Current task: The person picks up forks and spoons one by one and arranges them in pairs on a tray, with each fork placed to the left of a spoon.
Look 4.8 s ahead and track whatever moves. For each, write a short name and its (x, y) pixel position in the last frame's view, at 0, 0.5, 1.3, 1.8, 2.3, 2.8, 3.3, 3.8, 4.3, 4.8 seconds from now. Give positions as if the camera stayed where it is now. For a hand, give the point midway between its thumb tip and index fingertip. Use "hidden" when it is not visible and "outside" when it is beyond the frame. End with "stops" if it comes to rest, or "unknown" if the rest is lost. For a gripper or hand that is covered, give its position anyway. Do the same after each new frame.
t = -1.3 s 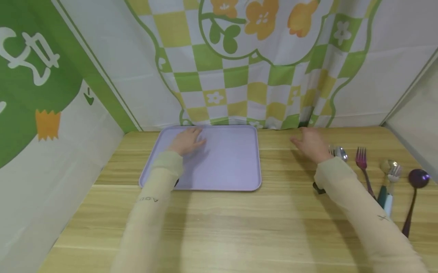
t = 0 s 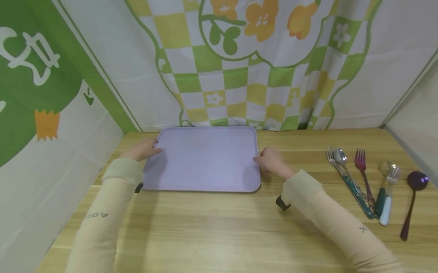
lavender plastic tray: (203, 158) (203, 158) (203, 158) (204, 161) (206, 168) (210, 176) (213, 184) (216, 191) (221, 196) (226, 198)
left hand: (156, 145) (144, 154) (144, 161) unknown
right hand: (251, 161) (251, 164) (253, 167) (254, 169) (259, 180) (265, 188) (271, 195) (275, 201) (281, 205) (287, 208)

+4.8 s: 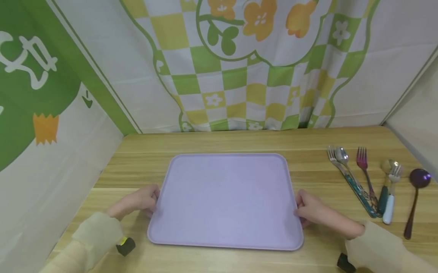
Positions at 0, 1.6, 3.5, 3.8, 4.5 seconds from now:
fork with teal handle: (351, 181) (351, 181) hidden hidden (333, 182)
right hand: (288, 208) (303, 200) unknown

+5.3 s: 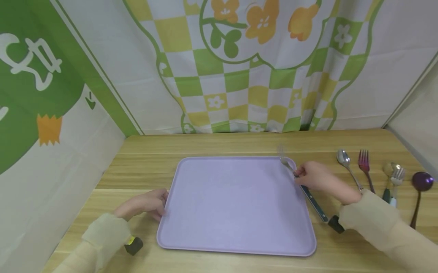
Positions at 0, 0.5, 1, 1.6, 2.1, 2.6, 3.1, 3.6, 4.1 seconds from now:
fork with teal handle: (302, 184) (278, 183) (253, 184) (221, 186) (197, 190) (187, 194) (186, 196) stops
right hand: (289, 179) (265, 177) (244, 177) (214, 180) (192, 186) (183, 189) (180, 192) stops

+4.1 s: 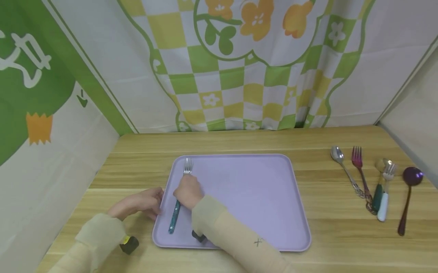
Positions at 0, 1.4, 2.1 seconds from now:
right hand: (175, 190) (189, 199) (222, 197)

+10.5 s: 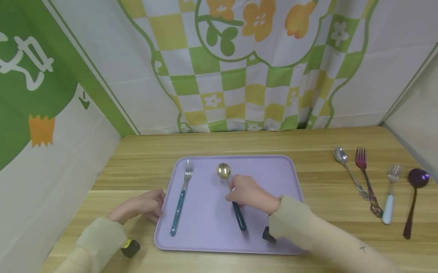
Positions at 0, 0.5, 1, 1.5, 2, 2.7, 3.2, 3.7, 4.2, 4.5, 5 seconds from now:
gold spoon with dark green handle: (232, 196) (216, 194) (206, 194) (202, 194) stops
right hand: (225, 193) (209, 192) (198, 192) (194, 192) (195, 192) (196, 191) (196, 191) (196, 192) (196, 192) (196, 193) (208, 194)

